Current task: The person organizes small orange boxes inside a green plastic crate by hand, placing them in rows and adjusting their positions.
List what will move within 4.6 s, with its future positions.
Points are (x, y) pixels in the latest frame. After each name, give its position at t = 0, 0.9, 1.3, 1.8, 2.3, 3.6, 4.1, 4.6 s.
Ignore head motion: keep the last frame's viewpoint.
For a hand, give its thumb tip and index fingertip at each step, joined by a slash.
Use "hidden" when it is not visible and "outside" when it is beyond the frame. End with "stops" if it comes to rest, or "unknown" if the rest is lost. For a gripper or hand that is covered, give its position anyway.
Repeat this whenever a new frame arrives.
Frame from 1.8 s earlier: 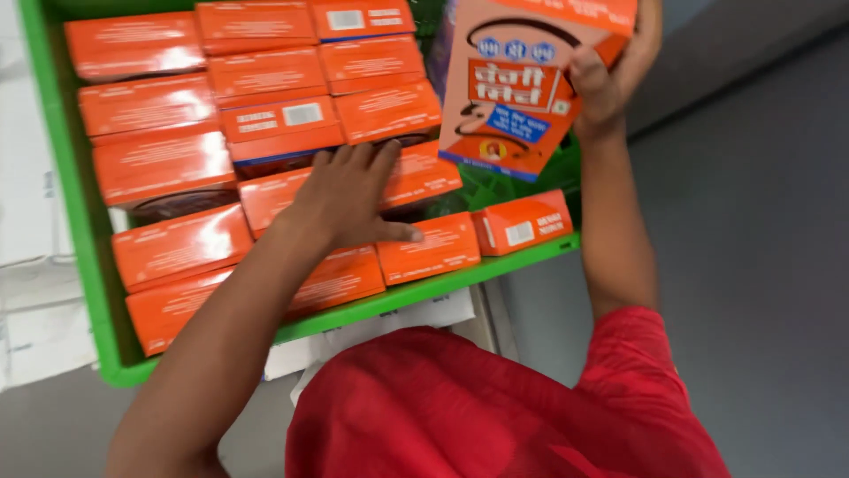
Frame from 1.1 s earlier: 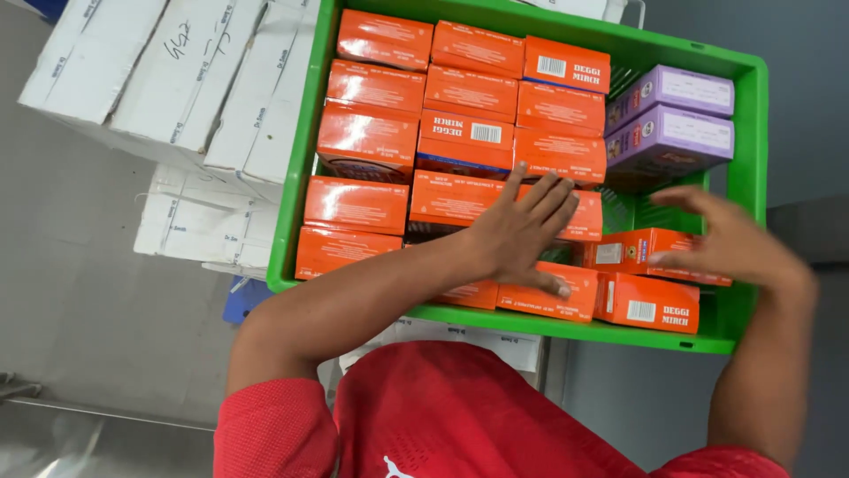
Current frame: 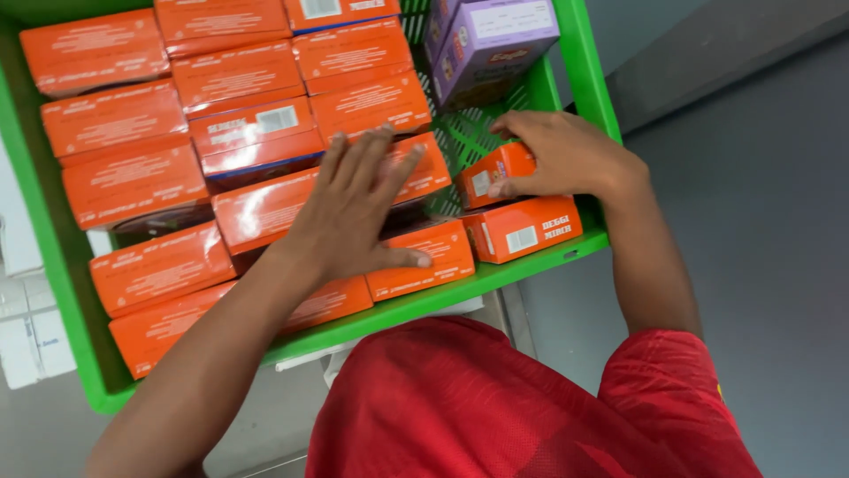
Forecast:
orange Deggi Mirch box: (511, 173) (546, 137) (533, 136) (533, 151) (499, 183) (516, 171) stops
orange Deggi Mirch box: (525, 228) (541, 199) (561, 175) (554, 204) (526, 223) stops
orange Deggi Mirch box: hidden hidden hidden hidden hidden outside (164, 62) (511, 67)
left hand: (431, 267)/(418, 158) (452, 259)/(432, 196) (453, 248)/(468, 198) (456, 265)/(466, 203) (303, 178)/(252, 80) outside unknown
right hand: (497, 190)/(503, 127) (492, 209)/(479, 163) (479, 222)/(466, 198) (478, 213)/(474, 195) (461, 151)/(459, 138) (556, 222)/(561, 233) (344, 228)/(454, 119) (513, 98)/(531, 52)

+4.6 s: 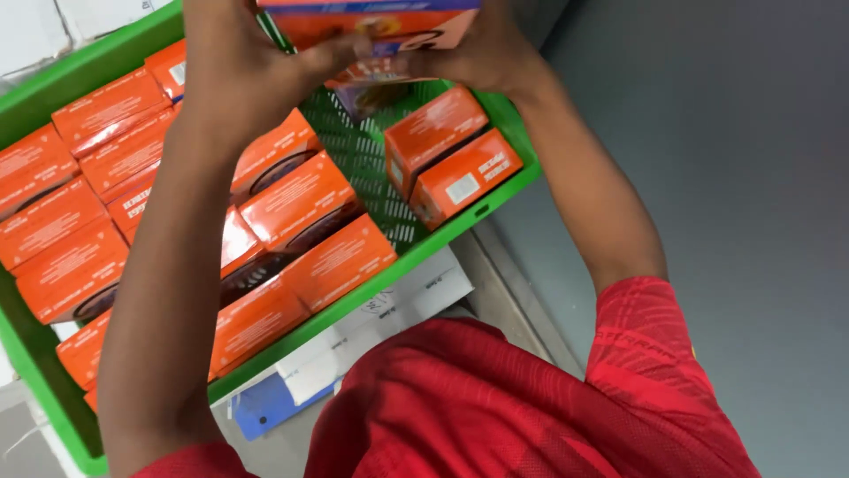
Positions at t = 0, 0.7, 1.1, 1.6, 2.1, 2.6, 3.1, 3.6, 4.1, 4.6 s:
orange Deggi Mirch box: (374, 33) (411, 94) (399, 94) (390, 103) (410, 103) (439, 121) (442, 119) (443, 111) (443, 105) (443, 104)
left hand: (359, 46)/outside (408, 95)/(379, 87) (411, 76)/(383, 75) (421, 91)/(416, 87) (429, 80)/(419, 100) (439, 66)/(435, 100) (447, 72)/(432, 93) (432, 76)/(423, 94) (433, 91)/(421, 84) (427, 88)/(417, 85)
right hand: (401, 62)/(400, 13) (418, 97)/(402, 65) (405, 104)/(394, 65) (386, 118)/(404, 55) (428, 15)/(409, 22) outside/(450, 9) (433, 2)/(441, 19) (431, 17)/(450, 32) (441, 9)/(459, 27) (412, 75)/(435, 52)

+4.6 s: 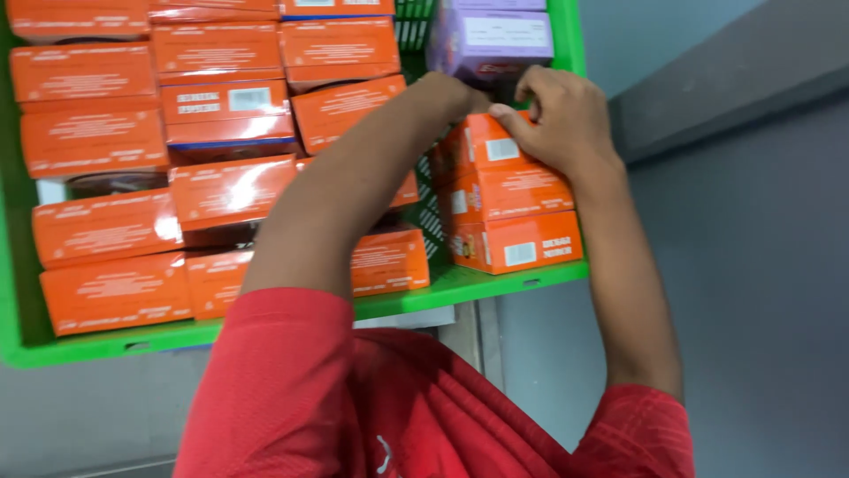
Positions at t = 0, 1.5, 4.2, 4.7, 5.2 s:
orange Deggi Mirch box: (501, 143) (490, 140) (472, 140) stops
left hand: (491, 119)/(481, 109) (391, 249)/(364, 149) outside unknown
right hand: (494, 108)/(526, 100) (503, 94)/(536, 95) (442, 397)/(392, 301) (408, 317)/(430, 284) (388, 300)/(410, 281)

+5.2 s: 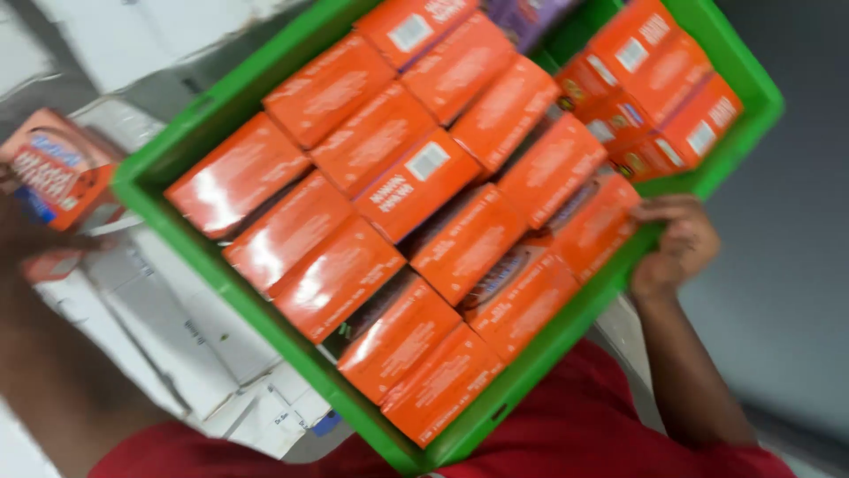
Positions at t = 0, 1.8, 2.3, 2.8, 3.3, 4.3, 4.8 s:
orange Deggi Mirch box: (56, 170) outside outside outside outside (835, 31) (826, 19)
left hand: (128, 169)/(74, 56) (630, 20)/outside (584, 92)/outside (620, 32)/outside outside outside (574, 62)/outside
right hand: (684, 240)/(641, 221) outside (645, 8)/outside outside (650, 4)/outside (609, 7)/outside (577, 41)/outside

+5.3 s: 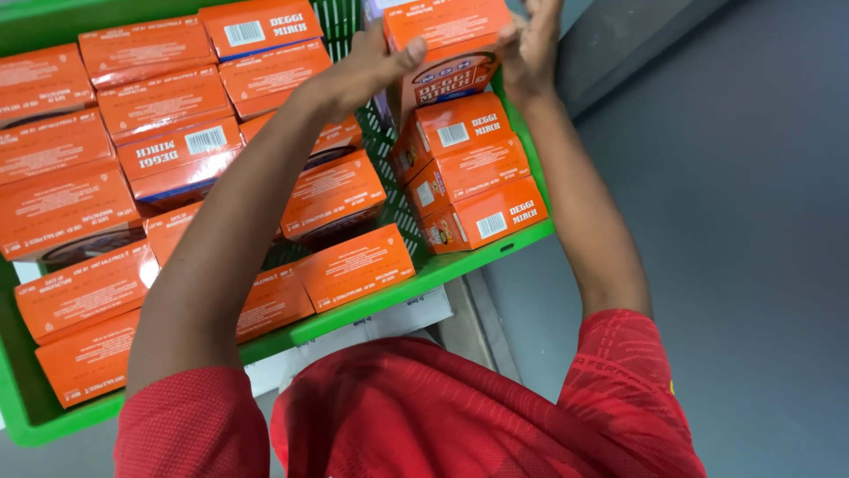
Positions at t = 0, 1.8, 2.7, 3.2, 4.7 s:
orange Deggi Mirch box: (448, 46) (434, 62) (420, 53) (421, 46) (437, 56)
left hand: (424, 62)/(407, 30) (428, 83)/(357, 20) (384, 19)/(375, 30) (388, 3)/(369, 6) (427, 100)/(414, 49)

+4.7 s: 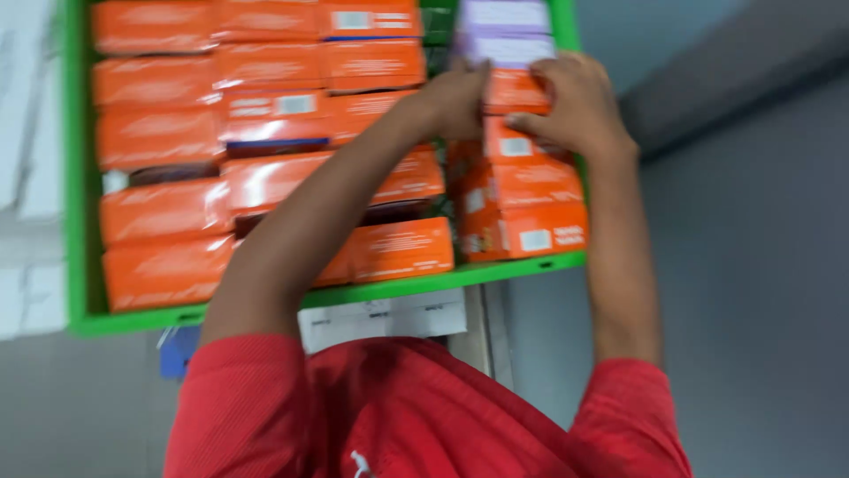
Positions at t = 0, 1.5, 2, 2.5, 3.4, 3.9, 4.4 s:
orange Deggi Mirch box: (515, 90) (503, 100) (510, 85) (597, 127) (529, 44) (525, 62) (481, 76)
left hand: (495, 127)/(494, 79) (471, 136)/(476, 72) (493, 96)/(480, 35) (549, 140)/(551, 61) (408, 273)/(403, 170) (427, 250)/(399, 154) (429, 243)/(392, 173)
right hand: (517, 120)/(545, 68) (511, 130)/(531, 58) (565, 118)/(560, 55) (565, 182)/(582, 98) (550, 5)/outside (568, 19)/outside (475, 44)/outside

